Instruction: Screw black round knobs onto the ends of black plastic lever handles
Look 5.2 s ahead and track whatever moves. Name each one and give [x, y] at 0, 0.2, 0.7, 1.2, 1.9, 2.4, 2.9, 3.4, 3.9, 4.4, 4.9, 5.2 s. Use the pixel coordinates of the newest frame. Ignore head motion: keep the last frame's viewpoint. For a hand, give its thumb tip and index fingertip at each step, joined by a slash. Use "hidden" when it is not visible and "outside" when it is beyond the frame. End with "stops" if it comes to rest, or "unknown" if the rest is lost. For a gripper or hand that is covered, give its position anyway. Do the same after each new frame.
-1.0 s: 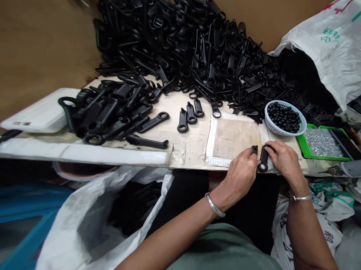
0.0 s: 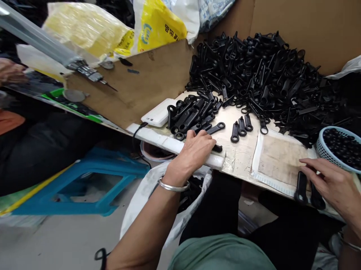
black plastic lever handle: [210, 146] [214, 139] [255, 158] [273, 165] [279, 170] [281, 174] stops
black plastic lever handle: [248, 122] [248, 122] [248, 123] [294, 176] [292, 177] [296, 178] stops
black plastic lever handle: [235, 132] [235, 132] [235, 132] [235, 132] [235, 132] [234, 128] [245, 144] [271, 169] [267, 162] [267, 162] [266, 165] [268, 170]
black plastic lever handle: [242, 126] [242, 126] [242, 126] [242, 126] [242, 126] [242, 126] [242, 126] [242, 126] [242, 126] [241, 121] [258, 155] [259, 161]
left hand: [207, 141]/[210, 151] [210, 141]/[216, 150] [250, 164]/[257, 159] [274, 178]/[279, 167] [280, 193]/[294, 183] [231, 140]/[234, 139] [237, 159]/[244, 147] [265, 189]/[272, 179] [239, 140]/[239, 140] [237, 130]/[239, 133] [250, 172]/[260, 164] [252, 181]/[263, 172]
right hand: [304, 168]/[300, 161] [278, 148]/[274, 145] [251, 131]/[247, 128] [295, 193]/[290, 183] [291, 196]/[289, 186] [291, 192]/[288, 181] [308, 198]/[304, 187] [323, 209]/[320, 199] [336, 216]/[334, 204] [273, 185]/[272, 175] [265, 179]/[261, 171] [265, 185]/[262, 179]

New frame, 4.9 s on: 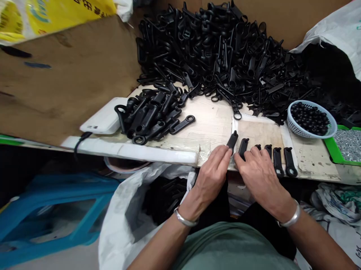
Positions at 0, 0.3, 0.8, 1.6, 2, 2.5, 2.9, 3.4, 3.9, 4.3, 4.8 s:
black plastic lever handle: [243, 150] [246, 155] stops
black plastic lever handle: [231, 143] [235, 148] [238, 152] [236, 154] stops
handful of black round knobs: hidden hidden hidden hidden hidden hidden hidden [265, 128] [264, 135] [263, 133] [263, 133]
left hand: [225, 161]/[234, 151] [230, 169]/[239, 158] [244, 176]/[250, 168] [270, 177]/[278, 169] [262, 176]/[274, 169] [261, 177]/[268, 172] [262, 179]/[264, 173] [259, 182]/[266, 175] [254, 179]/[263, 174] [261, 181]/[269, 176] [263, 183]/[271, 178]
right hand: [243, 164]/[238, 158] [244, 170]/[240, 164] [279, 181]/[279, 171] [286, 177]/[281, 171] [319, 151]/[317, 141] [295, 118]/[296, 115] [299, 117]/[303, 120] [257, 128]/[258, 131] [260, 128]/[254, 129] [283, 133]/[276, 133] [276, 135]/[271, 134]

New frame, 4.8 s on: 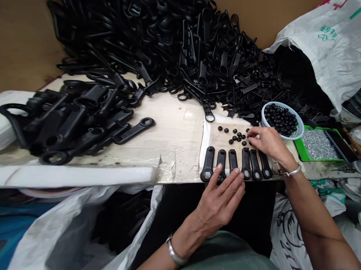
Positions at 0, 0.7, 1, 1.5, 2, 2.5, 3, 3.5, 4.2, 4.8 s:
black plastic lever handle: [265, 164] [265, 164] [265, 164] [265, 164] [265, 164] [265, 164] [265, 164] [265, 164] [265, 164] [273, 168]
black round knob: [248, 135] [275, 148] [272, 149] [267, 149] [265, 150] [267, 149] [256, 139] [262, 146] [256, 150] [259, 152]
left hand: [236, 195]/[245, 187] [263, 188]/[271, 179] [265, 178]/[272, 169] [266, 179]/[272, 168] [266, 180]/[272, 168] [265, 182]/[271, 168] [258, 179]/[262, 168] stops
right hand: [252, 138]/[247, 137] [274, 152]/[272, 146] [271, 152]/[267, 145] [268, 151]/[262, 148] [268, 151]/[267, 155] [265, 151]/[261, 140] [256, 142]/[250, 138] [263, 148]/[258, 143] [257, 151]/[255, 150] [259, 151]/[257, 151]

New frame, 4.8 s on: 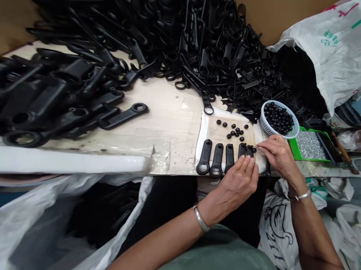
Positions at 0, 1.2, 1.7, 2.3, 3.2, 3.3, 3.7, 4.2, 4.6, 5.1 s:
right hand: [255, 148]/[252, 149] [267, 159]/[267, 155] [258, 155]/[252, 148] [262, 156]/[260, 151] [258, 150]/[253, 146] [256, 149]/[252, 147] [256, 149]/[249, 149] [256, 152]/[249, 151] [255, 151]/[246, 144] [254, 148]/[246, 144]

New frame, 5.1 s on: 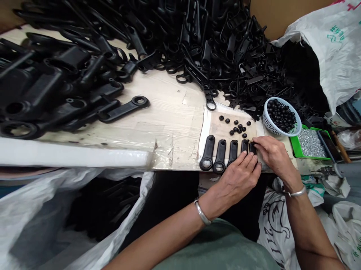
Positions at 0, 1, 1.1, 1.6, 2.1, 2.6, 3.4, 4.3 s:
black round knob: hidden hidden hidden hidden hidden [259, 122] [261, 141] [261, 140]
left hand: [254, 171]/[259, 163] [255, 171]/[260, 162] [255, 172]/[260, 163] [253, 171]/[260, 162] [254, 172]/[261, 162] [252, 171]/[257, 161] [247, 168]/[251, 161] [247, 170]/[252, 160]
right hand: [257, 144]/[249, 141] [258, 144]/[253, 139] [255, 145]/[251, 141] [256, 144]/[251, 139] [262, 126]/[255, 124] [253, 124]/[249, 121] [257, 142]/[256, 139] [258, 144]/[259, 134]

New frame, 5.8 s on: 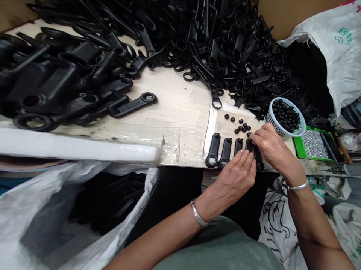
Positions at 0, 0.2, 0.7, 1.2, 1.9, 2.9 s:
black round knob: hidden hidden hidden hidden [258, 129] [263, 144]
left hand: [249, 169]/[255, 159] [249, 168]/[255, 159] [250, 169]/[255, 159] [250, 170]/[255, 159] [240, 167]/[244, 158] [241, 167]/[244, 158]
right hand: [253, 142]/[253, 146] [253, 142]/[249, 143] [255, 141]/[249, 138] [255, 129]/[249, 124] [258, 131]/[255, 127] [264, 147]/[257, 139]

